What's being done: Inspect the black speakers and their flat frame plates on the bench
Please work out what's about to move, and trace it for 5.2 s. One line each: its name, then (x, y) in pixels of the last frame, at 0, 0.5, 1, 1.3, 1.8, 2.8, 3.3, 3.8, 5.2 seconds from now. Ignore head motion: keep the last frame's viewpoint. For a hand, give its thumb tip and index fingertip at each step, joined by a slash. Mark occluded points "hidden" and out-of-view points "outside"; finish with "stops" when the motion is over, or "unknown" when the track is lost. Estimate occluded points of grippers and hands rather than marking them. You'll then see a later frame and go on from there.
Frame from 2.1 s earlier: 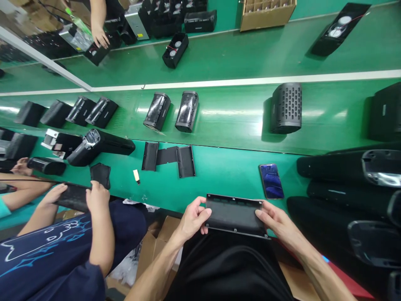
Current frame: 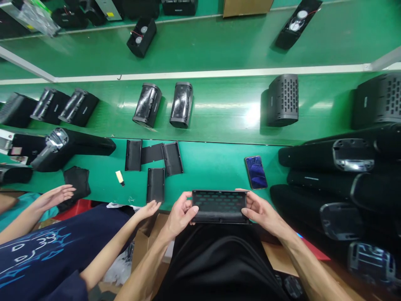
black curved grille plate: (219, 207) (218, 204) (216, 201) (217, 202) (217, 202) (187, 193) (156, 180) (181, 177) (195, 189)
black speaker body: (182, 105) (182, 105) (182, 105) (182, 105) (182, 105) (182, 105) (183, 105) (250, 178) (185, 196)
left hand: (198, 206)/(196, 199) (197, 204)/(196, 198) (193, 201)/(194, 196) (194, 202)/(194, 197) (194, 202)/(194, 197) (171, 180)/(200, 197) (140, 187)/(168, 171) (168, 181)/(191, 162) (200, 188)/(203, 168)
right hand: (241, 209)/(233, 192) (241, 209)/(233, 190) (239, 196)/(233, 194) (238, 196)/(234, 196) (238, 194)/(233, 194) (198, 145)/(201, 145) (195, 103)/(197, 110) (263, 162)/(233, 151) (214, 201)/(239, 167)

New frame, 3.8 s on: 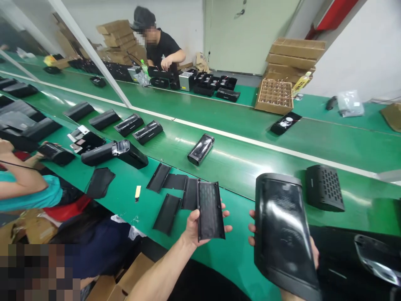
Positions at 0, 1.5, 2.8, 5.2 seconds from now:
black curved grille plate: (210, 211) (214, 232) hidden (237, 250)
black speaker body: (283, 234) (222, 230) (257, 255) (237, 254)
left hand: (200, 210)/(220, 201) (227, 229)/(228, 211) (216, 233)/(235, 238) (212, 229)/(210, 234)
right hand: (289, 226)/(257, 206) (235, 250)/(264, 223) unknown

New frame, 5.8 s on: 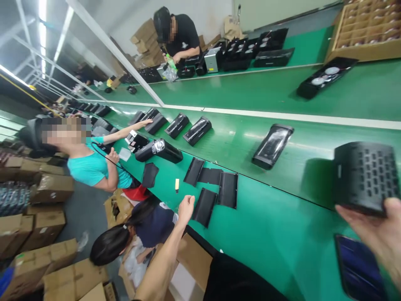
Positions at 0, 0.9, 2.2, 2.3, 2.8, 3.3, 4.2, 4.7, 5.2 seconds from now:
black curved grille plate: (376, 177) outside stops
black speaker body: (365, 178) outside stops
black curved grille plate: (204, 207) (261, 239) (277, 286) (277, 285) (278, 285) (278, 284) (278, 284) (279, 275) (277, 263)
left hand: (193, 197)/(195, 199) (236, 232)/(238, 239) (250, 255)/(247, 251) (250, 254)/(248, 251) (250, 255)/(248, 249) (249, 256)/(249, 251) (247, 264)/(252, 247) (248, 257)/(250, 245) (239, 232)/(248, 240)
right hand: (374, 205)/(364, 197) (292, 256)/(280, 253) outside/(307, 290) outside/(306, 289) outside/(304, 284) (322, 300)/(304, 282) outside/(312, 281) (335, 295)/(314, 281) (322, 273)/(304, 269)

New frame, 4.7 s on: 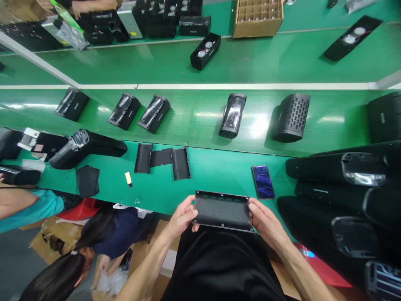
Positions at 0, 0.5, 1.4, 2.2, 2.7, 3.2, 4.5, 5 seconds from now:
black curved grille plate: (222, 211) (221, 203) (198, 187) (184, 174) (201, 187) (201, 195) (225, 232) (229, 223)
black speaker body: (232, 115) (232, 115) (232, 115) (217, 116) (211, 187) (199, 203) (222, 227) (226, 219)
left hand: (198, 210)/(201, 201) (190, 195)/(200, 198) (190, 169)/(213, 181) (170, 167)/(195, 166) (194, 177)/(214, 172) (195, 187)/(211, 172) (202, 213)/(205, 183) (205, 209)/(204, 187)
right hand: (249, 203)/(240, 202) (242, 194)/(235, 198) (245, 123)/(245, 127) (236, 123)/(232, 122) (226, 195)/(239, 164) (220, 199)/(232, 168) (251, 240)/(255, 209) (265, 219)/(265, 185)

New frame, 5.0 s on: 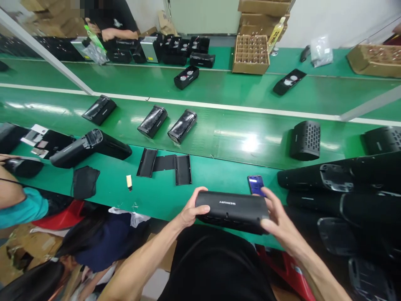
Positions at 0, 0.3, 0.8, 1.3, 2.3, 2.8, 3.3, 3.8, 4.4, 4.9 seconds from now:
black curved grille plate: (231, 222) (237, 214) (231, 239) (232, 241) (226, 225) (228, 218) (229, 215) (230, 211) (262, 131) (268, 133)
black speaker body: (232, 211) (238, 194) (233, 225) (234, 226) (227, 219) (228, 222) (228, 219) (229, 214) (258, 133) (264, 134)
left hand: (209, 208)/(207, 190) (210, 205)/(219, 190) (208, 228)/(206, 198) (210, 227)/(207, 199) unknown
right hand: (263, 215)/(261, 190) (230, 219)/(238, 185) (250, 242)/(252, 209) (250, 243)/(253, 220) (249, 218)/(244, 209) (246, 217)/(244, 212) (246, 223)/(242, 212) (246, 217)/(240, 214) (267, 138)/(258, 141) (194, 176)/(192, 175)

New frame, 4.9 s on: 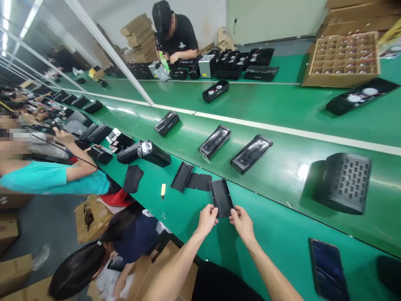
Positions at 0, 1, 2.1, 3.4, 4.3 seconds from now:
black curved grille plate: (222, 198) (268, 295) (269, 287) (268, 288) (268, 284)
left hand: (219, 206)/(217, 210) (238, 261)/(241, 251) (240, 266)/(240, 247) (239, 269)/(240, 249) (236, 257)/(238, 251)
right hand: (230, 209)/(227, 203) outside/(286, 283) (301, 293)/(284, 277) (300, 293)/(285, 280) unknown

